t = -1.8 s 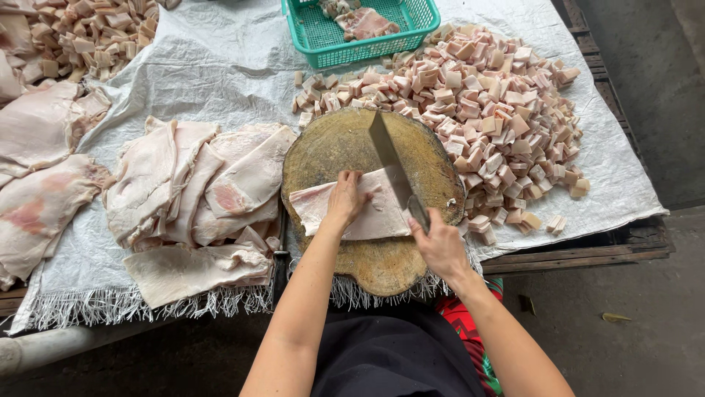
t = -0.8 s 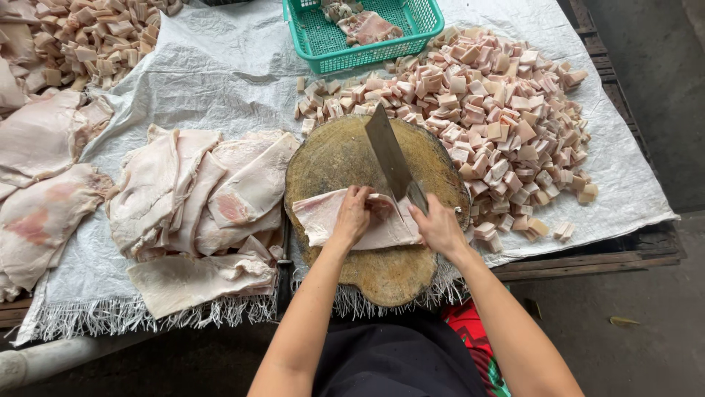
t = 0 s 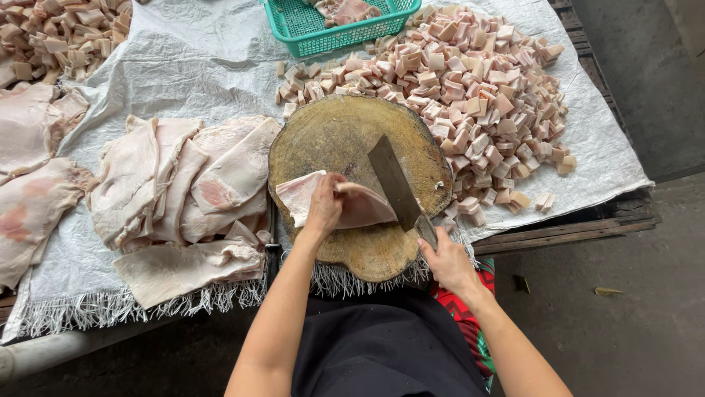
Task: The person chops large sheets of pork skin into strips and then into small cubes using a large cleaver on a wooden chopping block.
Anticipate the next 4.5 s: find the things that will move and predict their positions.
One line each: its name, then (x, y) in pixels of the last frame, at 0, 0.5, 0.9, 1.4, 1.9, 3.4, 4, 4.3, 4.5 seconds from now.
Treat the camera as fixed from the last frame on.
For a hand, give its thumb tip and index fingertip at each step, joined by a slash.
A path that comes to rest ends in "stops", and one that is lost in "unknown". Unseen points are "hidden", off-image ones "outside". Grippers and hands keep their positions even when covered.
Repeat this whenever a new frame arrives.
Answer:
large steel cleaver: (398, 190) (368, 187) (388, 105) (350, 151) (371, 145) (363, 181) (360, 179) (354, 148) (365, 155)
sheet of pork skin: (344, 203) (332, 196) (332, 197) (326, 201) (326, 205) (333, 198) (335, 200) (333, 199) (329, 201)
left hand: (341, 194)/(343, 183) (337, 178)/(332, 168) (339, 181)/(333, 174) (346, 187)/(344, 171) (326, 199)/(332, 188) (337, 187)/(330, 172) (341, 190)/(339, 173) (329, 195)/(340, 177) (325, 199)/(337, 185)
right hand: (421, 242)/(431, 237) (386, 235)/(398, 227) (394, 214)/(405, 205) (371, 198)/(384, 195) (394, 207)/(402, 203) (383, 230)/(393, 223) (379, 227)/(393, 221) (377, 199)/(386, 201) (387, 208)/(395, 209)

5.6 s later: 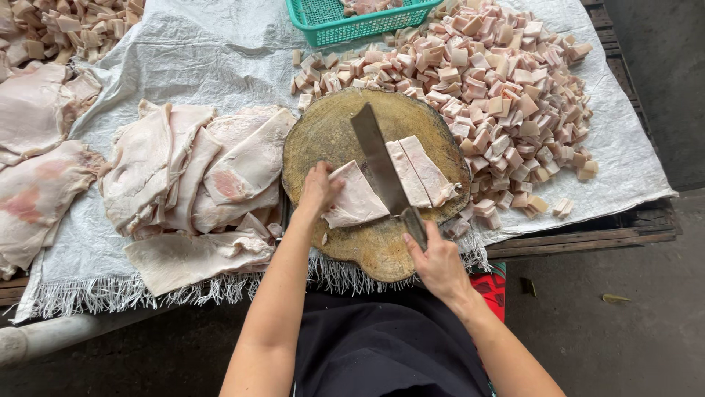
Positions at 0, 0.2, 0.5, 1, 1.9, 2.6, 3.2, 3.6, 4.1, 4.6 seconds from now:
large steel cleaver: (382, 168) (358, 190) (358, 134) (350, 173) (358, 191) (358, 121) (350, 169) (346, 148) (355, 196) (463, 173)
sheet of pork skin: (350, 196) (347, 199) (347, 195) (340, 199) (333, 212) (343, 197) (343, 207) (332, 215) (327, 222) hidden
left hand: (343, 182)/(331, 169) (331, 185)/(326, 173) (334, 188)/(327, 177) (334, 188)/(335, 175) (316, 209)/(322, 194) (305, 172)/(296, 159) (342, 202)/(345, 190) (323, 220)/(335, 204) (320, 219)/(329, 205) (369, 169)/(359, 148)
right hand: (407, 238)/(416, 232) (384, 241)/(394, 234) (393, 224)/(402, 212) (375, 223)/(389, 219) (386, 242)/(399, 235) (388, 229)/(399, 214) (374, 221)/(386, 220) (381, 220)/(391, 217) (382, 251)/(395, 249) (472, 233)/(485, 226)

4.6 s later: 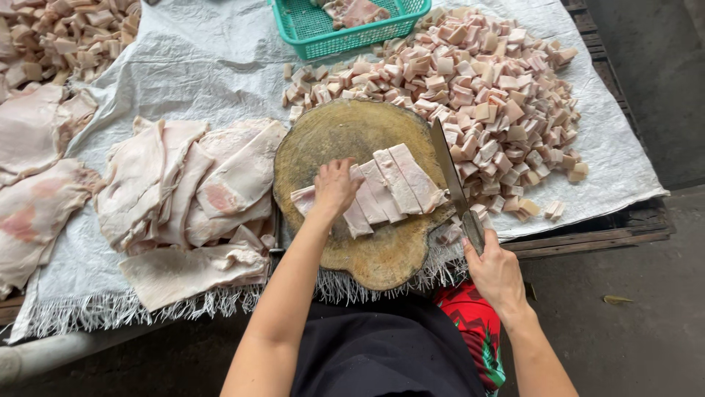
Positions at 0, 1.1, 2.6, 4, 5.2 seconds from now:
large steel cleaver: (453, 182) (441, 197) (411, 175) (394, 182) (412, 186)
pork skin strip with ragged end: (416, 178) (416, 178) (379, 196) (396, 192) hidden
left hand: (362, 180)/(351, 160) (306, 205)/(296, 198) (369, 193)/(365, 190) (379, 190)/(375, 181) (324, 219)/(318, 195)
right hand: (464, 242)/(477, 233) (451, 257)/(465, 250) (430, 228)/(437, 230) (410, 231)/(425, 227) (426, 238)/(438, 235)

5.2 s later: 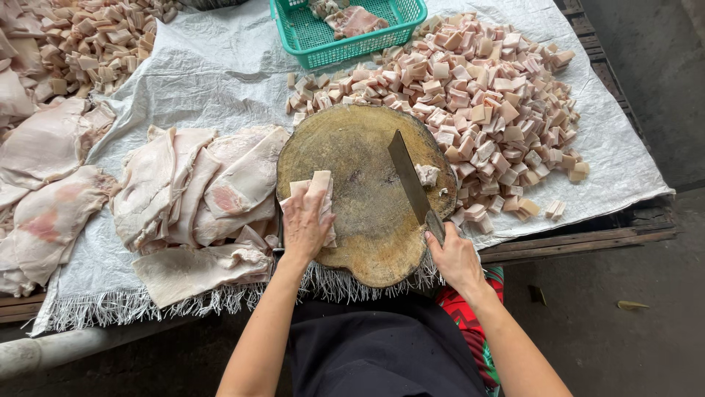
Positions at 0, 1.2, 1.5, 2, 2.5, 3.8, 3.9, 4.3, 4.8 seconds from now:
large steel cleaver: (413, 184) (400, 141) (387, 177) (402, 129) (398, 184) (373, 177) (372, 196) (383, 182) (456, 175)
long pale pork skin strip: (319, 204) (378, 199) (373, 202) (374, 202) (368, 205) (376, 207) (374, 210) (367, 209) hidden
handful of pork skin cubes: hidden hidden hidden hidden hidden (410, 181) (410, 181) (410, 181) (418, 169)
left hand: (329, 218)/(323, 194) (350, 205)/(346, 203) (350, 209)/(345, 206) (357, 203)/(354, 202) (355, 204)/(352, 201) (361, 201)/(359, 196) (366, 203)/(362, 196) (372, 212)/(369, 203) (423, 203)/(387, 160)
right hand: (427, 234)/(439, 232) (421, 213)/(431, 207) (406, 223)/(420, 220) (419, 211)/(427, 207) (419, 234)/(428, 233) (392, 235)/(406, 230) (393, 241)/(407, 237) (406, 229)/(414, 232) (454, 228)/(460, 234)

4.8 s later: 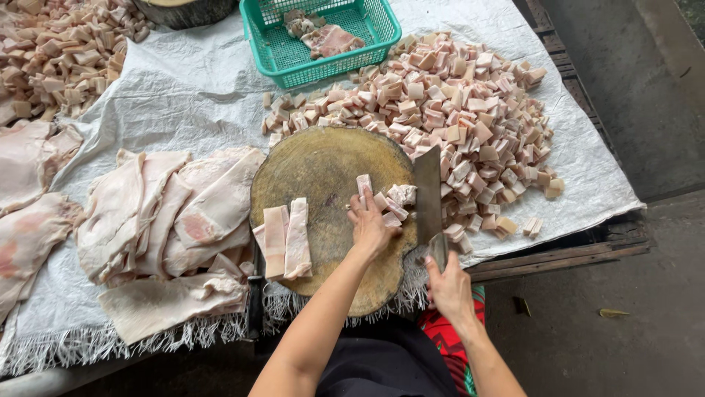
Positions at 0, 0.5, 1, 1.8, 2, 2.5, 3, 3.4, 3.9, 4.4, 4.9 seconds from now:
large steel cleaver: (428, 203) (430, 188) (411, 190) (405, 206) (409, 204) (384, 175) (380, 190) (369, 212) (373, 162) (380, 211) (360, 215)
wide pale pork skin strip: (297, 237) (297, 237) (297, 237) (341, 230) (362, 226) (357, 232) stops
handful of pork skin cubes: (388, 202) (409, 119) hidden hidden hidden hidden hidden hidden hidden hidden hidden
left hand: (400, 229)/(361, 187) (410, 149)/(397, 110) (290, 213)/(287, 210) (343, 232)/(344, 223) (341, 227)/(337, 219) (333, 240)/(326, 233) (334, 233)/(329, 226) (335, 234)/(329, 228) (344, 230)/(339, 226) stops
right hand: (429, 257)/(436, 262) (428, 241)/(435, 244) (420, 245)/(429, 241) (416, 262)/(431, 252) (419, 262)/(432, 257) (399, 256)/(412, 245) (401, 252)/(411, 243) (388, 260)/(403, 255) (394, 251)/(404, 242) (399, 264)/(407, 266) (380, 264)/(396, 259)

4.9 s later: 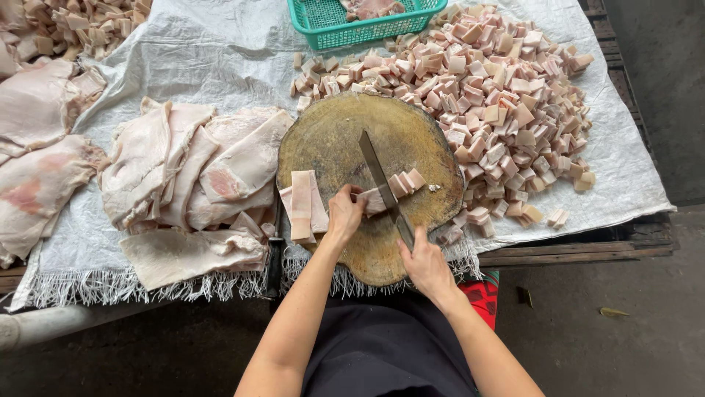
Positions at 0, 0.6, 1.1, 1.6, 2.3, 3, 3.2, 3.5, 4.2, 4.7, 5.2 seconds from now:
large steel cleaver: (383, 184) (384, 144) (407, 174) (445, 168) (458, 148) (426, 172) (427, 174) (429, 168) (402, 170) (394, 156) (410, 151)
pinkish-tan pork skin strip: (302, 205) (302, 205) (302, 205) (302, 205) (302, 205) (308, 195) (366, 164) (386, 181) (371, 192) (385, 187) (379, 190)
handful of pork skin cubes: (408, 182) (408, 182) (414, 171) (419, 160) hidden hidden hidden hidden hidden hidden hidden
left hand: (364, 196)/(359, 191) (362, 195)/(356, 190) (358, 194)/(352, 187) (418, 181)/(402, 144) (348, 123)/(348, 113) (304, 202)/(304, 196) (361, 189)/(357, 183) (363, 200)/(362, 180) (350, 194)/(350, 190) (363, 194)/(364, 189) (366, 194)/(364, 189)
right hand: (399, 235)/(415, 232) (401, 232)/(412, 223) (423, 231)/(424, 237) (441, 225)/(447, 231) (455, 211)/(459, 215) (435, 230)/(448, 228) (435, 229)/(449, 222) (437, 227)/(447, 222) (421, 226)/(432, 226) (410, 220)/(424, 215) (425, 218)/(434, 212)

